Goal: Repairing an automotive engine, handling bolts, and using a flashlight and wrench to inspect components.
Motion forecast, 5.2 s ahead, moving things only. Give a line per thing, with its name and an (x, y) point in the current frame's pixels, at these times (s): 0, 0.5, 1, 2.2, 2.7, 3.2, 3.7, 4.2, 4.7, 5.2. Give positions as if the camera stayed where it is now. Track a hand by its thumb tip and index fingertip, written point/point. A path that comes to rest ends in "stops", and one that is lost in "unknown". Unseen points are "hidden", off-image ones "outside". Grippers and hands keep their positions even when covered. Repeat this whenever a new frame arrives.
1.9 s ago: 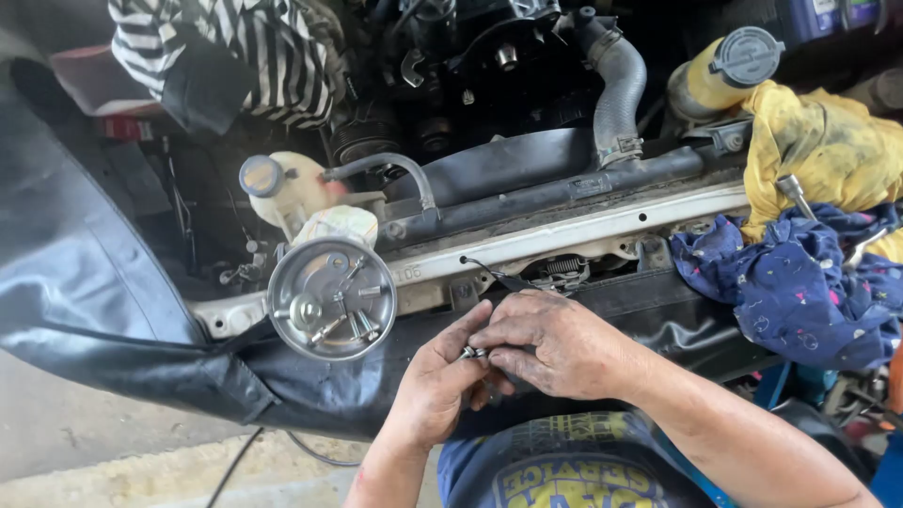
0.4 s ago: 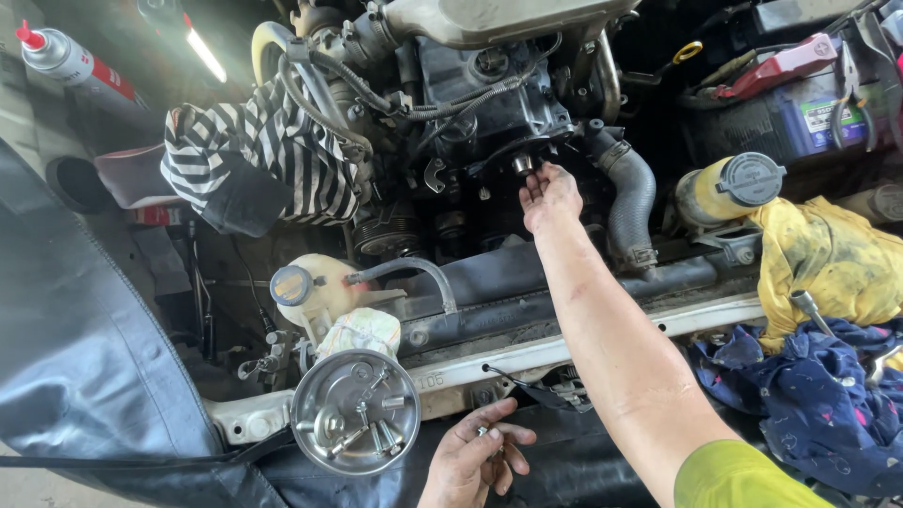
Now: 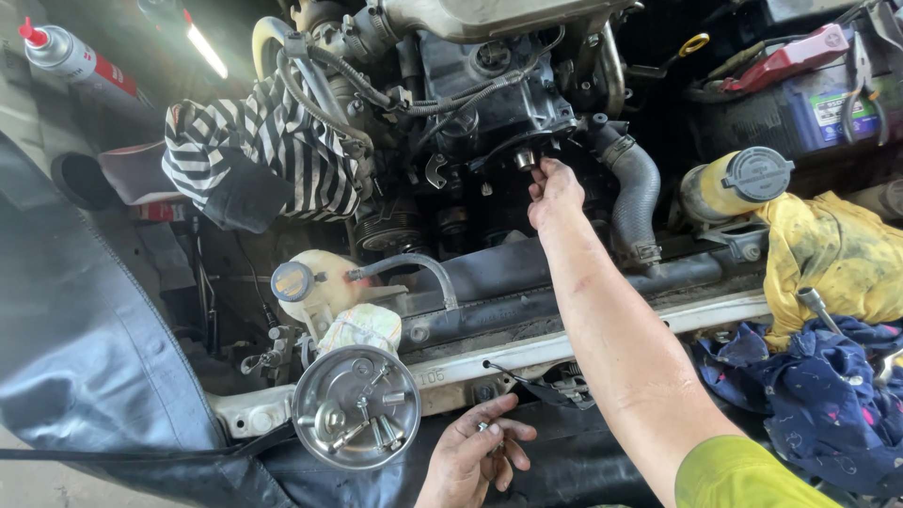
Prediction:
red plastic parts bin: hidden hidden hidden hidden outside outside (861, 365) (741, 390) (735, 385) (765, 379)
small bunch of steel bolts: (485, 426) (485, 426) (494, 444) (478, 443) hidden hidden hidden hidden hidden hidden
left hand: (495, 423)/(509, 402) (495, 421)/(509, 398) (489, 421)/(510, 399) (449, 405)/(500, 397) unknown
right hand: (547, 159)/(544, 157) (551, 152)/(535, 161) (550, 156)/(539, 168) (543, 155)/(525, 155) (831, 151)/(868, 83) outside (845, 449)/(873, 433) (771, 462)/(775, 457) (774, 460)/(774, 456) (766, 416)/(734, 383)

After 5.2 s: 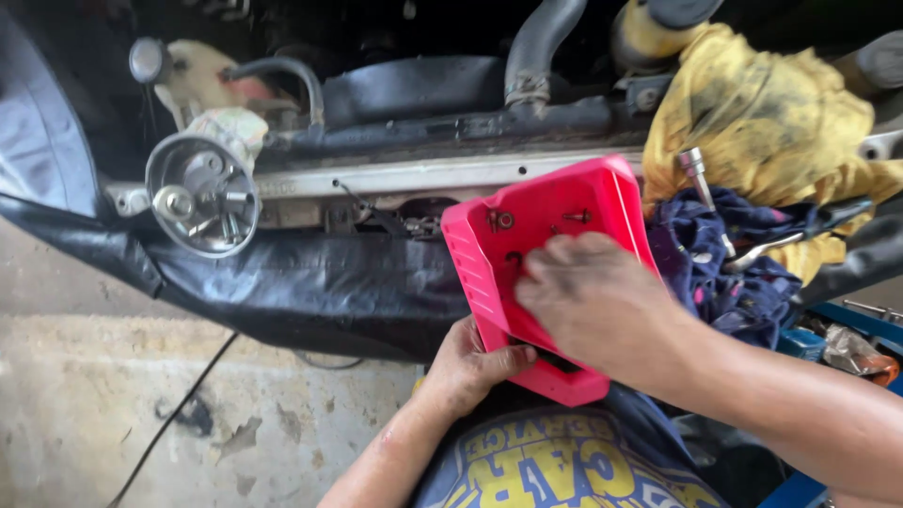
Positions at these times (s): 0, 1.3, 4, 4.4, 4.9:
red plastic parts bin: (550, 275) (568, 291) hidden hidden hidden
left hand: (528, 357)/(534, 324) (538, 354)/(544, 318) outside outside unknown
right hand: (558, 316)/(542, 281) (586, 319)/(579, 293) unknown

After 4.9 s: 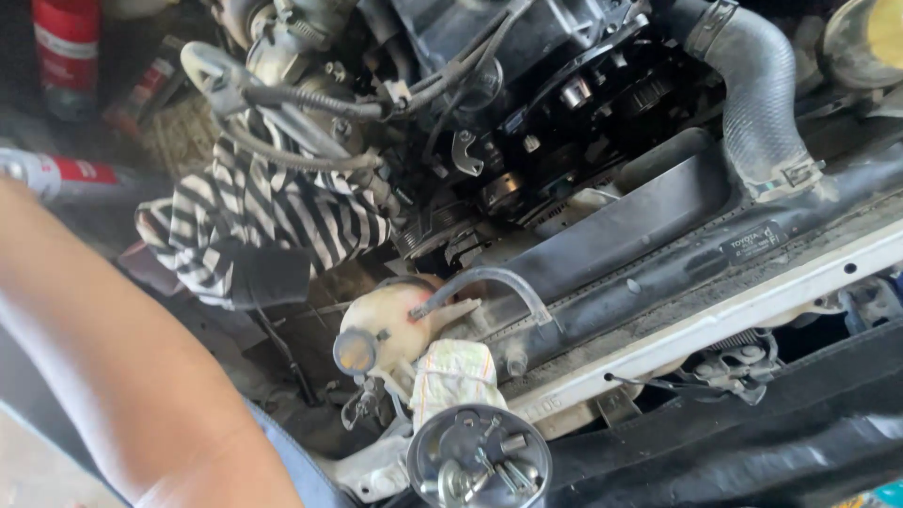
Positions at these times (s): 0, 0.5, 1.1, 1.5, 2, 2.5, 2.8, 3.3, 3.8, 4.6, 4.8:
red and black flashlight: (146, 181) (274, 394) (543, 320) (537, 292) (492, 278) (530, 283) (510, 272) outside outside outside (614, 463)
small silver bolt: hidden hidden hidden outside (757, 186) (723, 204) (714, 162) (720, 255) hidden hidden hidden

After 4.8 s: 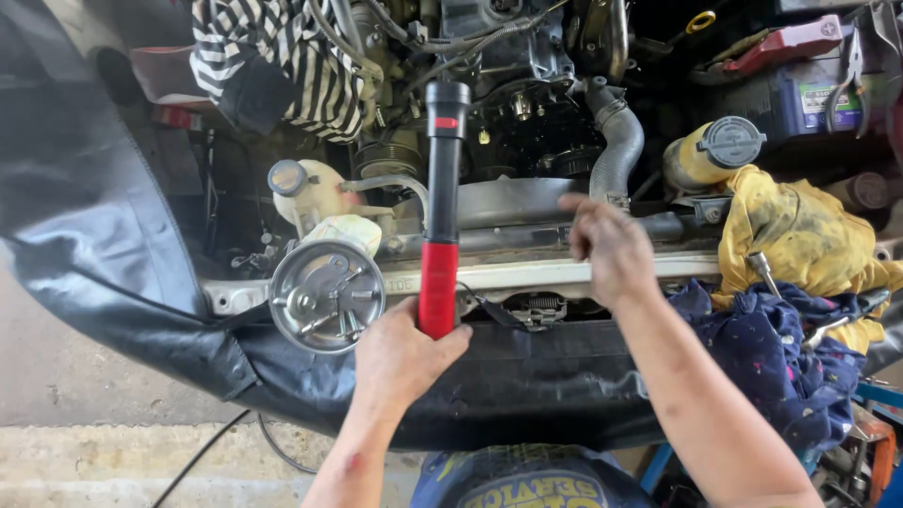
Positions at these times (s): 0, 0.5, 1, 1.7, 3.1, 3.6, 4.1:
red and black flashlight: (443, 219) (477, 176) (455, 164) (420, 172) (440, 171) (453, 166) (449, 167)
left hand: (473, 334)/(446, 315) (469, 270)/(448, 256) (468, 257)/(447, 245) (456, 268)/(443, 254) (460, 268)/(441, 246) (463, 271)/(440, 259) (462, 276)/(441, 262)
right hand: (586, 213)/(558, 207) (552, 103)/(551, 97) (531, 116)/(528, 112) (482, 125)/(481, 124) (488, 122)/(478, 120) stops

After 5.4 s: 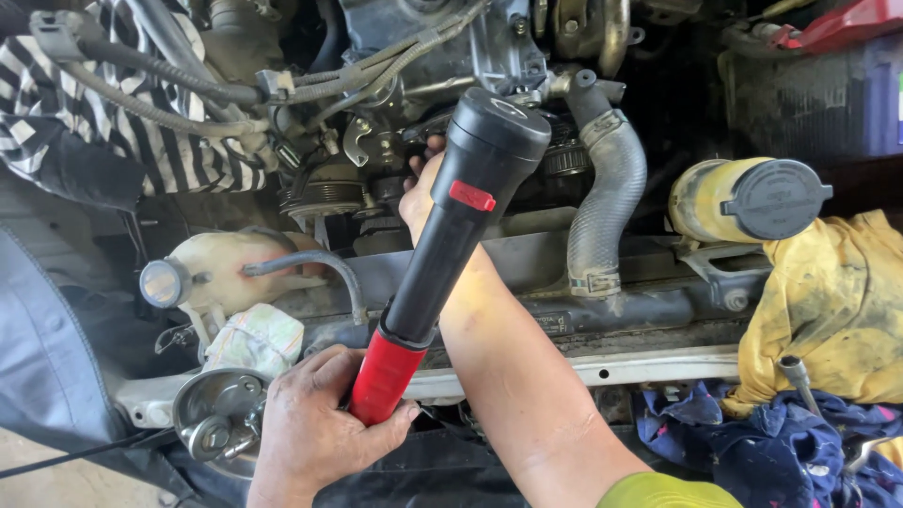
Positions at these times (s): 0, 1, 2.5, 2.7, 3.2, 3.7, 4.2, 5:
red and black flashlight: (437, 268) outside (660, 248) (661, 252) (682, 255) (699, 270) (694, 267) (690, 277)
small silver bolt: hidden hidden (429, 196) (467, 193) (480, 194) (489, 194) stops
left hand: (408, 412)/(371, 383) outside (444, 204)/(449, 191) (482, 201)/(479, 198) (496, 196)/(505, 192) (497, 187)/(495, 201) (500, 182)/(507, 193) (494, 182)/(501, 186)
right hand: (453, 137)/(441, 144) outside/(566, 445) (663, 334)/(625, 236) (665, 339)/(627, 238) (680, 339)/(645, 237) (693, 367)/(665, 258) (679, 354)/(659, 257) (671, 362)/(653, 263)

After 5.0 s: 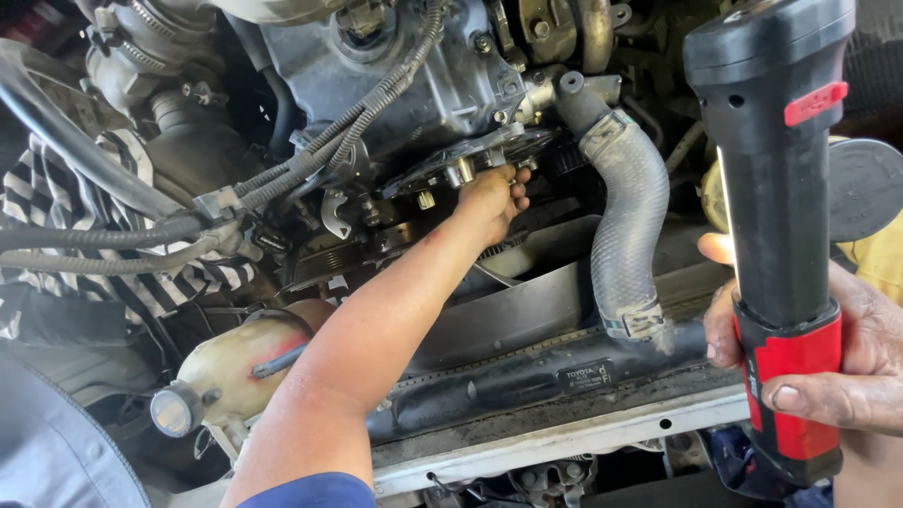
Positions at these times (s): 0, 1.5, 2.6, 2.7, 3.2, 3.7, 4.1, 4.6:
red and black flashlight: (783, 268) (805, 260) (727, 272) (719, 270) outside outside outside (765, 1)
left hand: (512, 166)/(520, 168) (526, 165)/(524, 181) (515, 162)/(514, 178) (518, 153)/(516, 174) (510, 138)/(521, 142) (517, 132)/(516, 147) (516, 145)/(525, 151) (525, 148)/(531, 157)
right hand: (774, 390)/(726, 250) (781, 394)/(740, 247) (734, 405)/(681, 275) (739, 411)/(676, 276) unknown

